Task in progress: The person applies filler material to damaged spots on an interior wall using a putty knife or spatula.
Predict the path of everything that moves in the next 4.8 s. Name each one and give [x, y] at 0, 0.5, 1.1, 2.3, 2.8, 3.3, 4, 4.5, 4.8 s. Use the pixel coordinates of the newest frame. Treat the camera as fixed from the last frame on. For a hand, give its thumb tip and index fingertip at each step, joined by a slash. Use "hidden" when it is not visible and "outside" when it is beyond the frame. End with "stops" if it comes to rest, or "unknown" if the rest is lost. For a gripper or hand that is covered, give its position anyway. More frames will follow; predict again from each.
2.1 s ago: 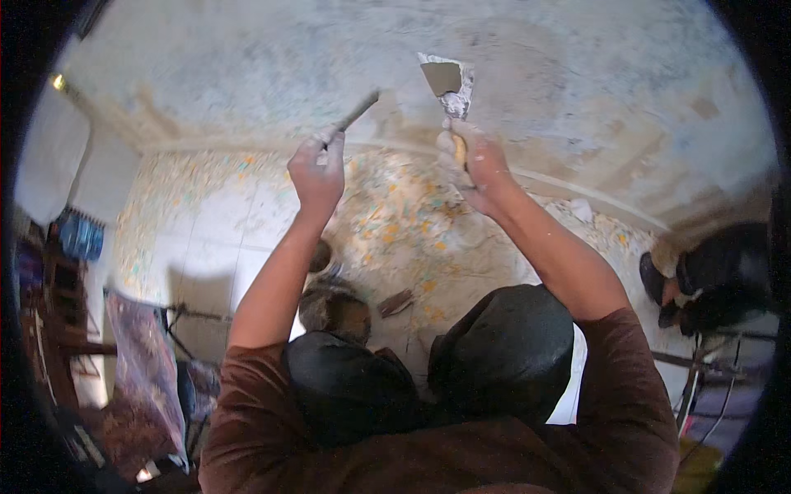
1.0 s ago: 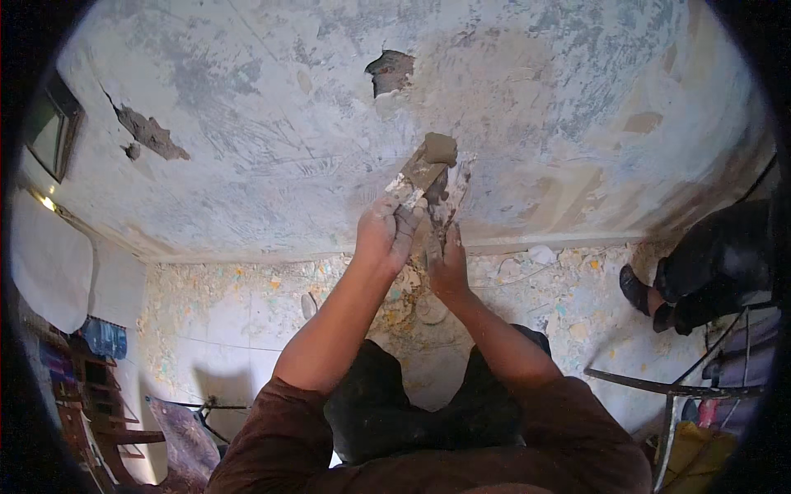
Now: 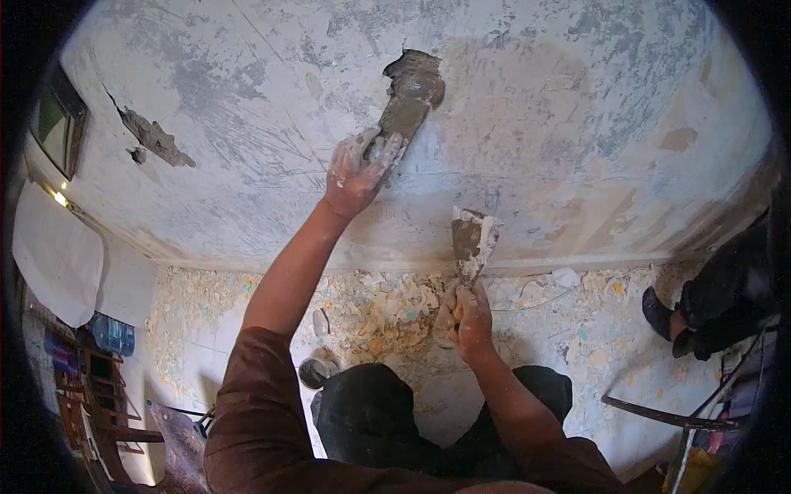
narrow rectangular metal spatula: [399, 121] [385, 101] [385, 124] [360, 142] [395, 229] [414, 261] [416, 284] [400, 193] [371, 96]
wide putty knife with wooden handle: [471, 259] [471, 259] [459, 260] [454, 259] [438, 266] [434, 283] [450, 259] [451, 259] [469, 253]
left hand: [386, 166]/[400, 139] [358, 144]/[377, 125] [355, 152]/[378, 132] [333, 176]/[358, 156] [383, 243]/[385, 238] [382, 280]/[405, 264] [402, 302]/[405, 298] [383, 220]/[384, 210] [343, 136]/[351, 121]
right hand: [460, 288]/[456, 282] [460, 288]/[455, 284] [452, 287]/[449, 286] [447, 285]/[443, 287] [441, 287]/[434, 289] [445, 292]/[443, 308] [432, 299]/[434, 280] [431, 300]/[447, 270] [462, 276]/[454, 281]

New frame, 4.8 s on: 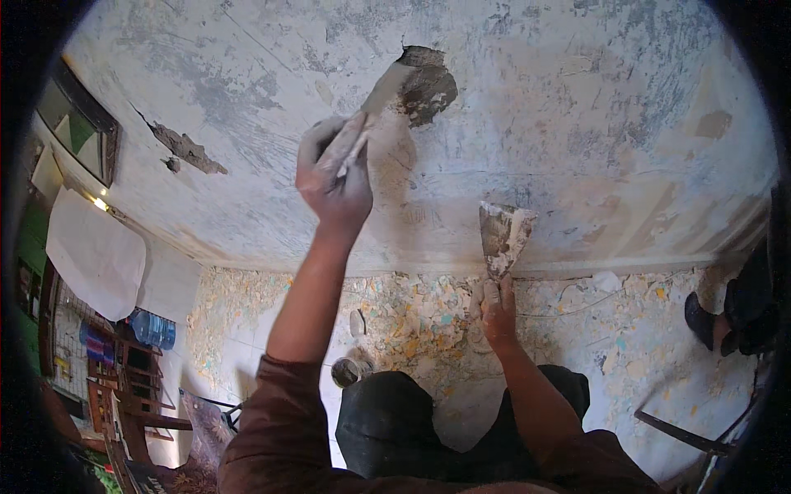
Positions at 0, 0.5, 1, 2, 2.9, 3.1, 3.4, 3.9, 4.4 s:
narrow rectangular metal spatula: [381, 98] [342, 110] [388, 91] [335, 147] [379, 309] [317, 324] [315, 373] [359, 364] [355, 365]
wide putty knife with wooden handle: [501, 256] [500, 257] [494, 259] [477, 265] [438, 307] [459, 309] [450, 306] [456, 309] [442, 312]
left hand: [357, 140]/[363, 123] [314, 139]/[334, 115] [356, 120]/[380, 95] [323, 184]/[329, 166] [356, 331]/[371, 319] [316, 339]/[319, 337] [308, 375]/[311, 377] [354, 364]/[352, 366] [346, 370]/[351, 370]
right hand: [493, 280]/[486, 285] [490, 288]/[486, 286] [482, 290]/[481, 281] [478, 288]/[470, 292] [453, 326]/[442, 336] [466, 325]/[459, 328] [460, 317]/[453, 319] [464, 323]/[458, 327] [450, 322]/[448, 327]

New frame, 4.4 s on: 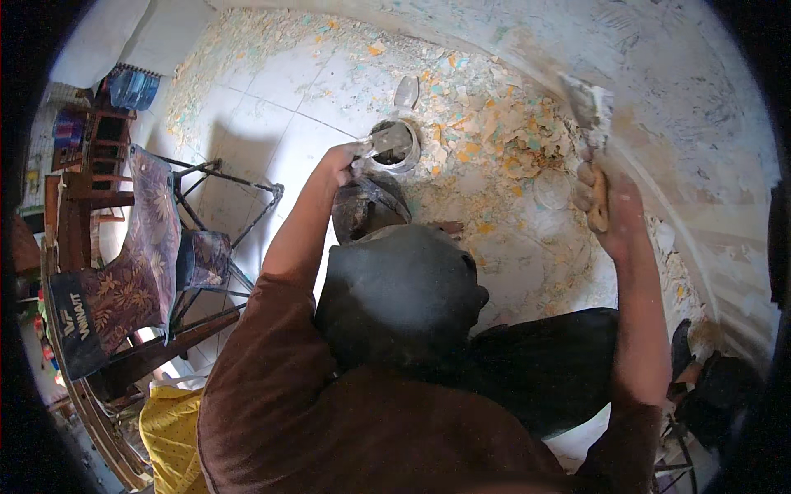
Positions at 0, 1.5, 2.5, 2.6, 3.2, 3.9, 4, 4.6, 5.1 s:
narrow rectangular metal spatula: [381, 143] [596, 73] hidden hidden hidden hidden hidden hidden [686, 10]
wide putty knife with wooden handle: [595, 136] [628, 86] [672, 120] [674, 121] [662, 114] [730, 79] [733, 89] [702, 82] [712, 76]
left hand: [366, 146]/[372, 147] [564, 75]/[556, 72] unknown
right hand: [600, 153]/[587, 158] [610, 123]/[617, 100] [656, 140]/[655, 126] [659, 141]/[658, 128] [651, 138]/[645, 129] [725, 110]/[717, 114] [731, 120]/[720, 124] [700, 114]/[685, 112] [723, 109]/[708, 111]

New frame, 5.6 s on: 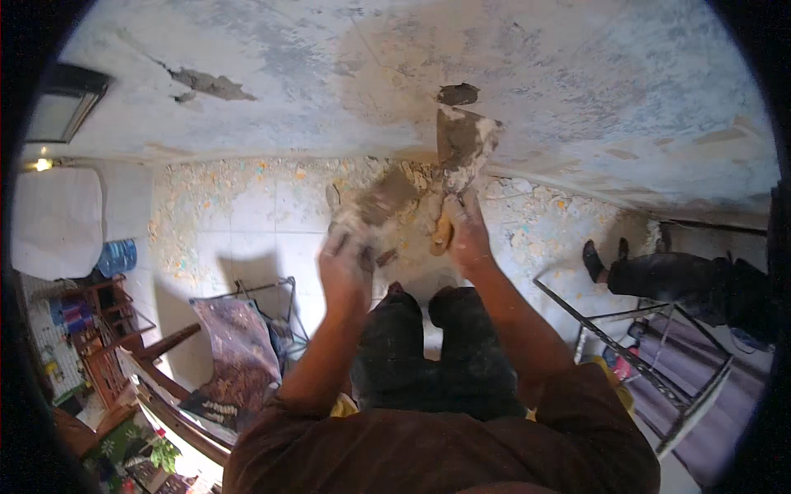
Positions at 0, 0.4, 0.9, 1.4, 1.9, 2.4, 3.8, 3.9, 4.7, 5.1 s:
narrow rectangular metal spatula: [381, 201] [421, 212] [454, 183] [472, 101] [487, 120] [493, 94] [350, 282] [332, 282] [344, 241] [349, 227]
wide putty knife with wooden handle: [460, 168] [469, 199] [527, 224] [573, 217] [589, 218] [594, 199] [436, 237] [432, 238] [435, 258] [438, 252]
left hand: [361, 227]/[360, 215] [403, 243]/[407, 238] [455, 207]/[452, 198] [495, 114]/[487, 115] [505, 138]/[493, 133] [531, 110]/[509, 97] [348, 295]/[350, 293] [332, 290]/[333, 286] [345, 229]/[344, 231] [346, 228]/[347, 229]
right hand: [451, 199]/[443, 196] [441, 238]/[444, 211] [518, 246]/[513, 240] [563, 242]/[559, 235] [582, 242]/[578, 229] [573, 238]/[566, 231] [443, 253]/[441, 251] [439, 254]/[436, 252] [437, 272]/[436, 272] [440, 267]/[438, 267]

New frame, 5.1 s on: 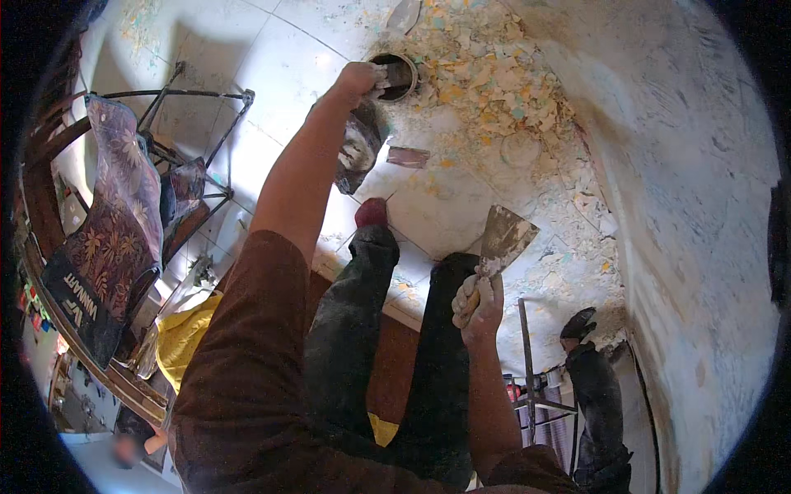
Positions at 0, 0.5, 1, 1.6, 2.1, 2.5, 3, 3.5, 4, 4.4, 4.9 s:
narrow rectangular metal spatula: [389, 75] [425, 107] [610, 308] [715, 417] [763, 322] hidden hidden [741, 334] [696, 198] [740, 241] [745, 342]
wide putty knife with wooden handle: [498, 253] [500, 218] [680, 326] [690, 366] [669, 370] [674, 368] [681, 366] [666, 379] [658, 372] [658, 378] [671, 368]
left hand: [384, 74]/[384, 76] [391, 120]/[405, 114] [473, 352]/[566, 395] [678, 454]/[695, 415] [748, 345]/[746, 334] unknown
right hand: [484, 277]/[479, 271] [495, 252]/[489, 237] [655, 363]/[639, 369] [657, 394]/[664, 354] [646, 383]/[645, 373] [662, 470]/[667, 455] [650, 392]/[653, 376] [644, 396]/[645, 385] [636, 387]/[636, 377] [637, 395]/[637, 384] [638, 387]/[642, 371]

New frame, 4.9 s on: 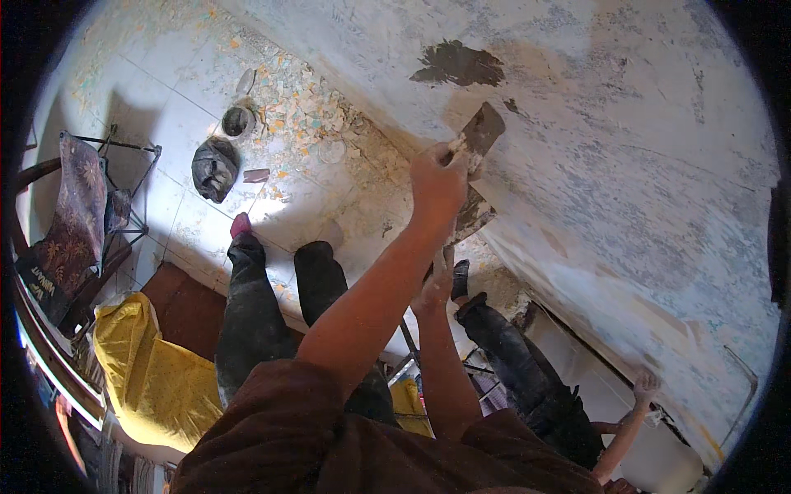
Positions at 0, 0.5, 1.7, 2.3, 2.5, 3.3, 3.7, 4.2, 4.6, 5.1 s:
narrow rectangular metal spatula: [480, 133] [451, 127] [369, 182] [413, 113] [432, 84] [447, 105] [447, 64] [426, 45] [469, 118] [419, 56]
wide putty knife with wooden handle: [470, 221] [459, 231] [404, 254] [416, 244] [444, 249] [481, 239] [471, 244] [461, 246] [480, 236] [455, 247]
left hand: [468, 154]/[472, 151] [428, 153]/[436, 148] [343, 206]/[349, 204] [396, 127]/[406, 126] [432, 110]/[420, 86] [452, 137]/[429, 102] [459, 107]/[456, 70] [422, 88]/[417, 54] [458, 148]/[460, 124] [407, 23]/[421, 29]
right hand: [440, 247]/[440, 235] [439, 254]/[436, 245] [379, 273]/[382, 264] [393, 266]/[390, 262] [425, 269]/[423, 260] [468, 262]/[464, 250] [455, 264]/[451, 255] [447, 263]/[444, 257] [444, 268]/[443, 264] [438, 267]/[434, 257]

